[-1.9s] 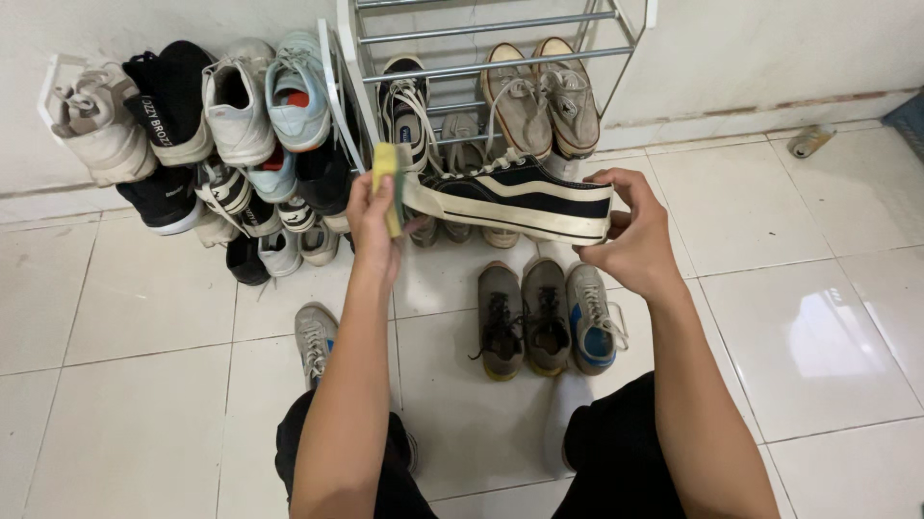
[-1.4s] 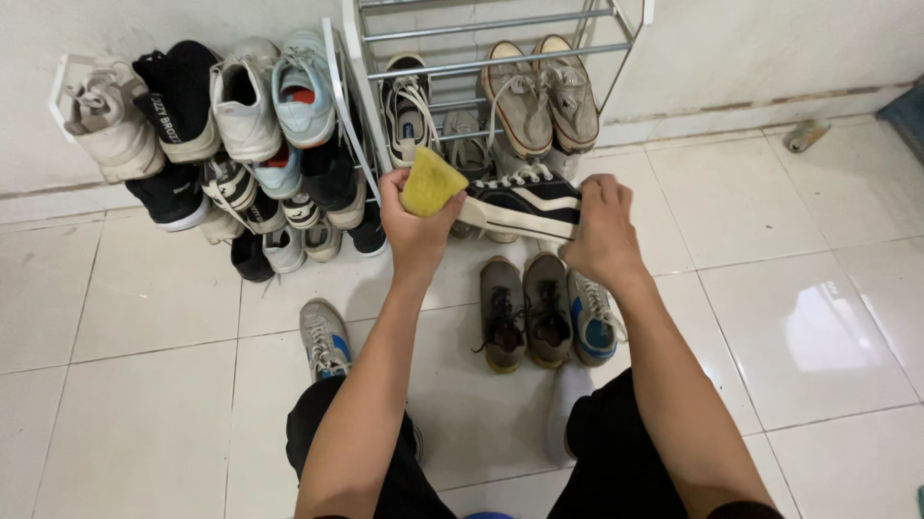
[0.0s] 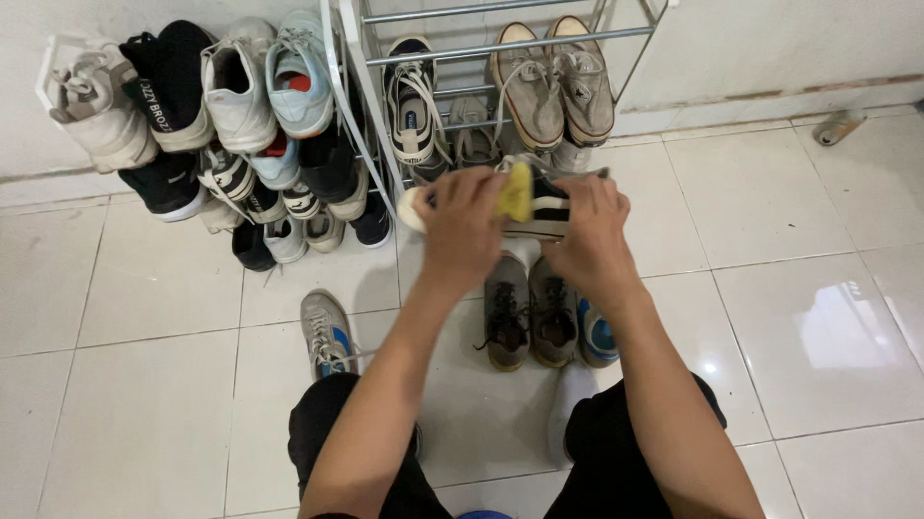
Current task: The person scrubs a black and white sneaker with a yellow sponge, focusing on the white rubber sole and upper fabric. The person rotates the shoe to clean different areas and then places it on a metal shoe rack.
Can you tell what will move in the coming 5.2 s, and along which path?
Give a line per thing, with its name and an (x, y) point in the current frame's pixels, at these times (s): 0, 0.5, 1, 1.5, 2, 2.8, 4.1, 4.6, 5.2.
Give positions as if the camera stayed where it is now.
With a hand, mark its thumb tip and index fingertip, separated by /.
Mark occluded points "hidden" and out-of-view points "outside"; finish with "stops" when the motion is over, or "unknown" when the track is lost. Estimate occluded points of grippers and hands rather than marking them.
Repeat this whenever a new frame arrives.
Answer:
black and white sneaker: (517, 206) (511, 211) (522, 186) (507, 187) (495, 214) (504, 191) (496, 190) (518, 183) (518, 185)
yellow and green sponge: (515, 193) (525, 200) (442, 180) (551, 212) (520, 187) (541, 216) (538, 213) (454, 179) (416, 177)
left hand: (507, 220)/(506, 177) (525, 227)/(510, 181) (439, 209)/(429, 163) (536, 231)/(540, 192) (523, 214)/(509, 167) (519, 235)/(529, 198) (527, 238)/(530, 196) (454, 207)/(441, 162) (411, 203)/(408, 162)
right hand: (547, 243)/(559, 184) (544, 235)/(548, 188) (564, 227)/(578, 165) (553, 232)/(569, 172) (533, 240)/(532, 182) (539, 231)/(553, 176) (532, 238)/(544, 176) (548, 228)/(564, 169) (561, 222)/(573, 176)

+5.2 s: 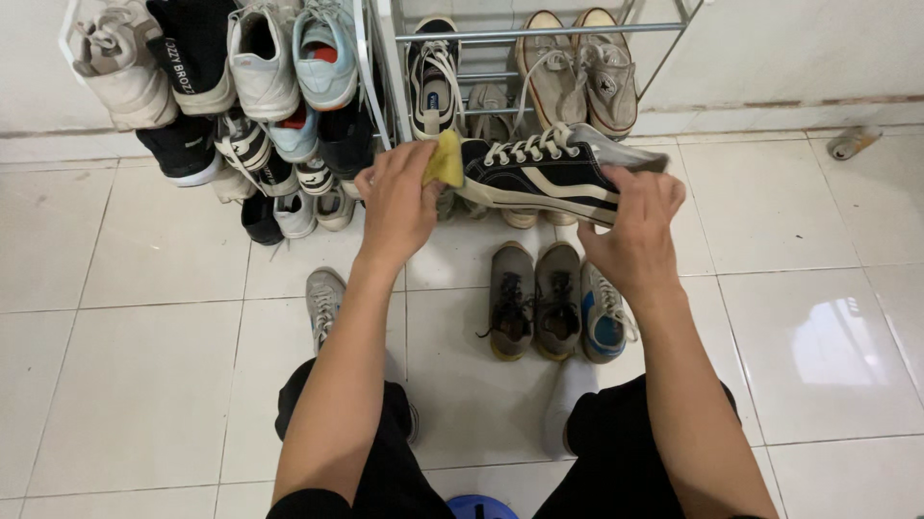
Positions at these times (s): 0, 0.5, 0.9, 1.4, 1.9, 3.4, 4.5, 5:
black and white sneaker: (549, 174) (524, 181) (521, 178) (526, 188) (541, 189) (567, 186) (569, 184) (558, 183)
yellow and green sponge: (445, 160) (499, 174) (391, 170) (426, 162) (450, 155) (519, 167) (462, 157) (532, 176)
left hand: (438, 186)/(439, 144) (485, 202)/(484, 161) (422, 159)/(398, 160) (461, 172)/(412, 154) (484, 162)/(428, 140) (512, 188)/(508, 157) (451, 176)/(453, 146) (518, 188)/(518, 162)
right hand: (587, 215)/(606, 169) (557, 228)/(561, 176) (557, 216)/(573, 173) (560, 180)/(566, 199) (576, 177)/(577, 190) (577, 182)/(582, 186) (595, 177)/(596, 184) (589, 179)/(586, 184)

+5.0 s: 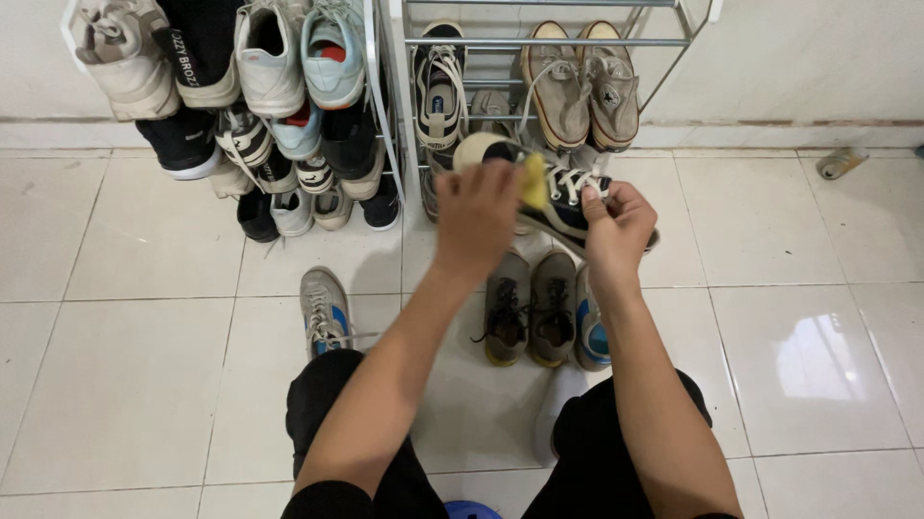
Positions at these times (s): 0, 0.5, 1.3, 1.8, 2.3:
yellow and green sponge: (533, 182) (559, 190) (542, 185) (549, 186) (478, 147)
left hand: (518, 193)/(519, 168) (548, 213)/(543, 181) (520, 196)/(527, 171) (548, 202)/(535, 172) (489, 162)/(463, 140)
right hand: (588, 187)/(584, 192) (583, 189)/(581, 199) (584, 189)/(583, 199) (580, 189)/(580, 206) (561, 192)/(564, 208)

